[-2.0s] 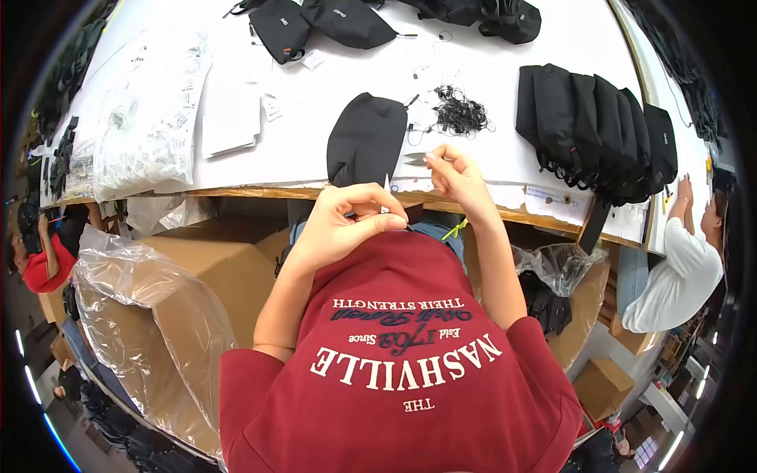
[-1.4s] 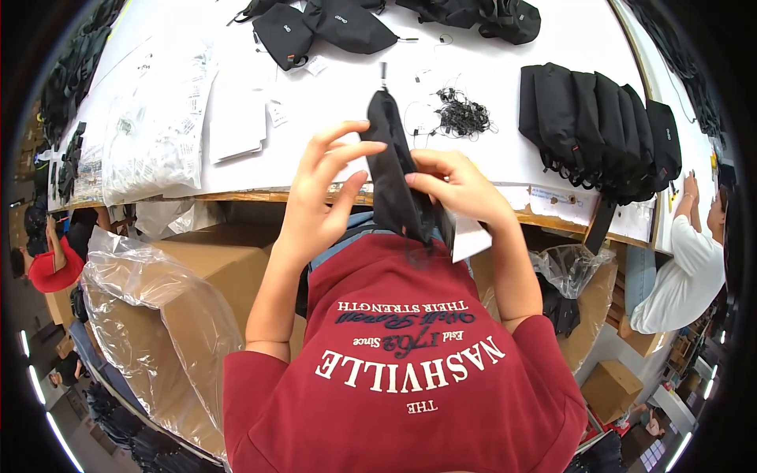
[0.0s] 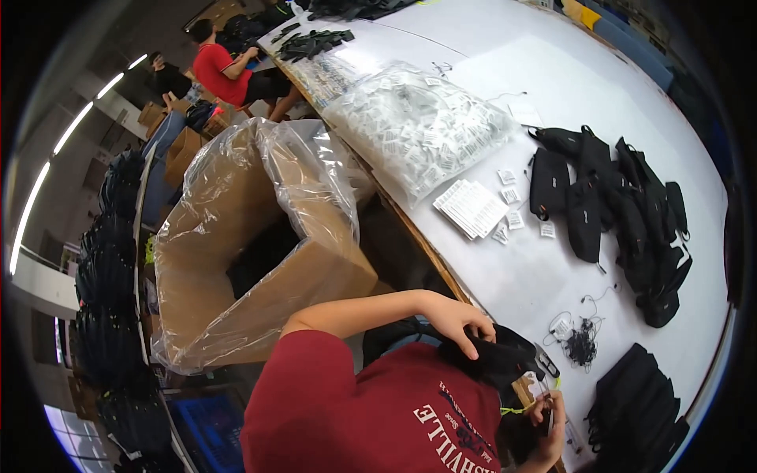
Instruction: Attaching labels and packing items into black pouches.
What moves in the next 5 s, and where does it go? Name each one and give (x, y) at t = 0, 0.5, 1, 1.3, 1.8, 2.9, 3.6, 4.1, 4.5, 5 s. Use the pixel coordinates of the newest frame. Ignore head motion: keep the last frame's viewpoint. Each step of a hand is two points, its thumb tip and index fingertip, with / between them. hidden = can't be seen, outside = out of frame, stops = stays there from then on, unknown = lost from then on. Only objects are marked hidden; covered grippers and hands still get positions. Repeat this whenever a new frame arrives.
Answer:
black zip pouch: (497, 357) (503, 376) (504, 378) (504, 381) (523, 375) (516, 364) (520, 359) (543, 340) (538, 337) (512, 375)
card hang tag: (538, 388) (584, 433) (599, 412) (585, 380) (527, 360) hidden hidden hidden hidden hidden
small white sachet: (515, 219) (515, 219) (515, 219) (515, 219) hidden (514, 216) (527, 215) (547, 345) hidden hidden
left hand: (477, 358)/(475, 347) (476, 375)/(470, 361) (466, 383)/(468, 370) (467, 395)/(467, 378) (499, 373)/(513, 367) (515, 217)/(516, 205) (524, 217)/(531, 210) (533, 321)/(547, 283) (531, 287)/(536, 284) (543, 325)/(551, 331)
right hand: (554, 430)/(542, 394) (577, 436)/(582, 430) (604, 414)/(600, 407) (591, 380)/(577, 379) (525, 377)/(526, 383) (514, 391)/(523, 390) (519, 385)/(527, 382) (533, 372)/(543, 366) (568, 374)/(561, 379) (566, 347)/(573, 341)

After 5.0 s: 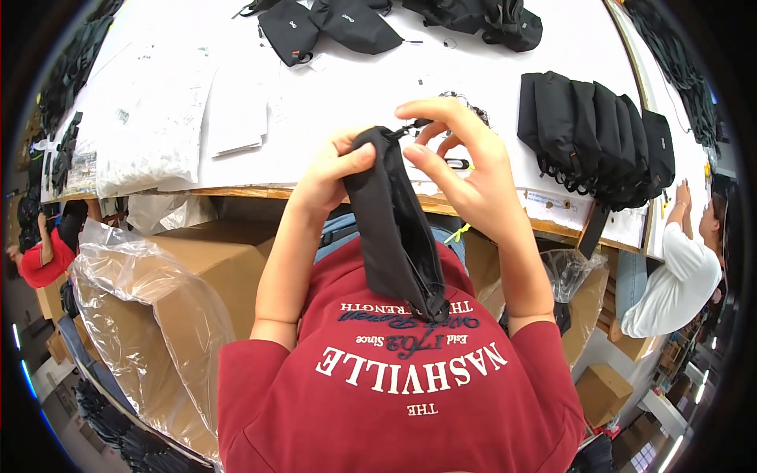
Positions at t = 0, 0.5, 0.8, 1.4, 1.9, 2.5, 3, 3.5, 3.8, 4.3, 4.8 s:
black zip pouch: (393, 222) (392, 234) (396, 237) (372, 213) (341, 188) (328, 186) (373, 176) (386, 168) (410, 185) (659, 117) (668, 147)
left hand: (364, 149)/(392, 142) (388, 151)/(410, 146) (388, 161)/(411, 148) (340, 110)/(362, 123) (309, 85)/(343, 88) (271, 109)/(293, 118) (319, 213)/(317, 129) (342, 177)/(325, 142) (343, 204)/(342, 179) (242, 464)/outside outside
right hand: (409, 146)/(413, 131) (422, 148)/(427, 140) (426, 157)/(431, 148) (403, 219)/(407, 207) (386, 265)/(389, 252) (378, 266)/(378, 256) (447, 172)/(421, 163) (417, 195)/(433, 149) (443, 207)/(448, 179) (660, 157)/(669, 155) (669, 159)/(681, 161)

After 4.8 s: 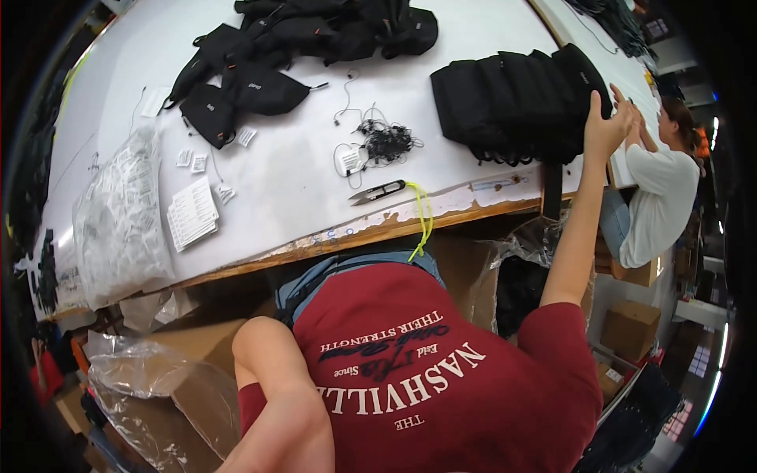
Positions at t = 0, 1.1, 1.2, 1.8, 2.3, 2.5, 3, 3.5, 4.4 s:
card hang tag: hidden (198, 207) (198, 207) (178, 213) (280, 214) (288, 226) (295, 232) (320, 258) (324, 229)
thin black tag string: hidden (402, 74) (401, 77) (395, 81) (312, 198) (311, 203) (313, 204) (323, 226) (324, 211)
left hand: outside (201, 219)/(172, 221) (200, 218)/(173, 220) (182, 216)/(175, 224) (303, 223)/(272, 194) (291, 222)/(285, 208) (293, 227)/(286, 215) (301, 232)/(311, 229) (231, 146)/(216, 151)
right hand: (594, 89)/(608, 85) (402, 62)/(400, 61) (411, 53)/(406, 54) (393, 52)/(398, 52) (320, 202)/(324, 195) (316, 211)/(323, 203) (319, 211)/(326, 206) (330, 226)/(332, 218) (333, 218)/(332, 224)

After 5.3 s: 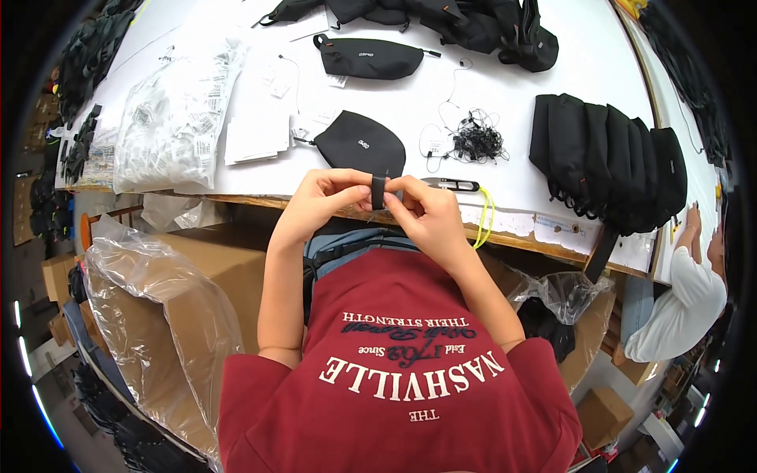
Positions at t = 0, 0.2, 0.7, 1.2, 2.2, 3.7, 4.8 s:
black zip pouch: (360, 145) (361, 144) (361, 150) (356, 152) (350, 158) (383, 226) (358, 200)
card hang tag: hidden hidden (386, 216) (382, 227) (395, 218) (433, 246) (429, 227)
thin black tag string: hidden hidden (403, 187) (390, 199) hidden hidden hidden
left hand: (369, 191)/(380, 184) (370, 192)/(377, 186) (351, 189)/(354, 188) (381, 204)/(378, 204) (372, 239)/(370, 236) (360, 236)/(347, 224) (337, 219)/(343, 207)
right hand: (388, 198)/(388, 190) (387, 200)/(387, 190) (427, 178)/(426, 174) (398, 195)/(398, 191) (365, 181)/(364, 175) (438, 144)/(446, 134) (423, 258)/(424, 179)

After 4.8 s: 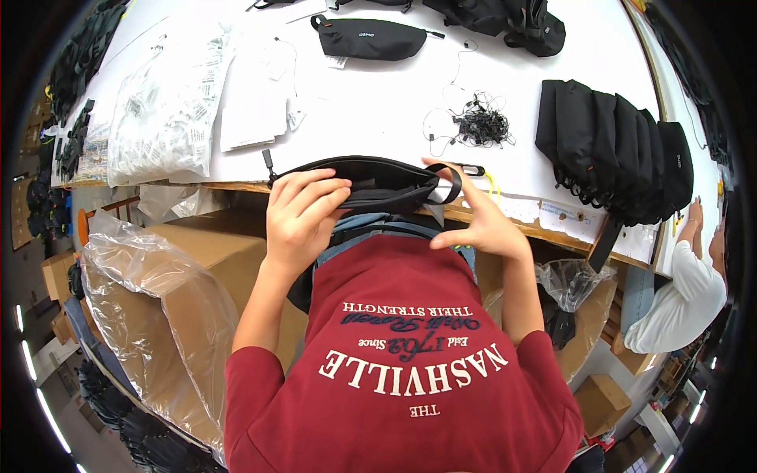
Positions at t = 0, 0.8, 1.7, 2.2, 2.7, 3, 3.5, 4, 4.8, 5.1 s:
black zip pouch: (361, 186) (309, 153) (394, 200) (395, 203) (399, 214) (398, 212) (412, 177) (415, 162) (422, 175) (422, 160)
card hang tag: (434, 213) (457, 186) (465, 145) (454, 139) (401, 177) (400, 221) hidden hidden hidden hidden
small white sachet: (296, 118) (296, 118) (296, 118) (296, 118) (296, 118) (296, 118) (324, 94) (343, 79) (386, 114) hidden
left hand: (338, 205)/(345, 193) (290, 168)/(288, 156) (367, 213)/(372, 203) (370, 217)/(373, 207) (376, 231)/(379, 217) (381, 225)/(381, 209) (328, 95)/(315, 83) (350, 81)/(345, 72) (397, 122)/(390, 113) (411, 156)/(399, 115)
right hand: (428, 245)/(428, 163) (441, 199)/(441, 159) (483, 120)/(460, 141) (466, 125)/(453, 159) (413, 191)/(433, 195) (409, 237)/(417, 217) (443, 213)/(447, 204) (449, 191)/(452, 181) (455, 203)/(456, 193) (454, 195)/(455, 181)

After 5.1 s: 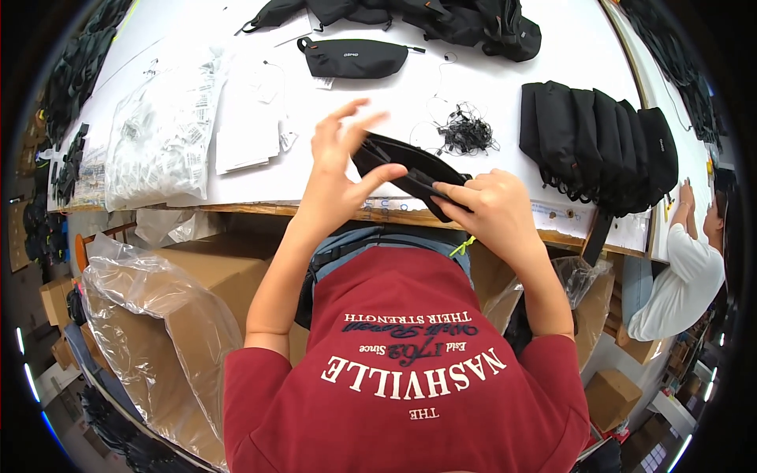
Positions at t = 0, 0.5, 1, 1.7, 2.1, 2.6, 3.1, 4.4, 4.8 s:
black zip pouch: (409, 171) (367, 167) (404, 203) (405, 221) (406, 223) (377, 182) (398, 206) (397, 208) (413, 253)
left hand: (399, 169)/(385, 130) (317, 133)/(327, 119) (385, 160)/(392, 140) (403, 174)/(414, 157) (408, 175)/(420, 159) (361, 126)/(378, 130) (396, 153)/(408, 140) (367, 197)/(362, 177) (371, 246)/(380, 209)
right hand: (443, 203)/(443, 189) (439, 199)/(435, 199) (423, 185)/(431, 144) (438, 166)/(441, 153) (444, 154)/(447, 147) (404, 233)/(405, 222) (430, 162)/(433, 149) (450, 217)/(443, 165) (461, 258)/(443, 234)

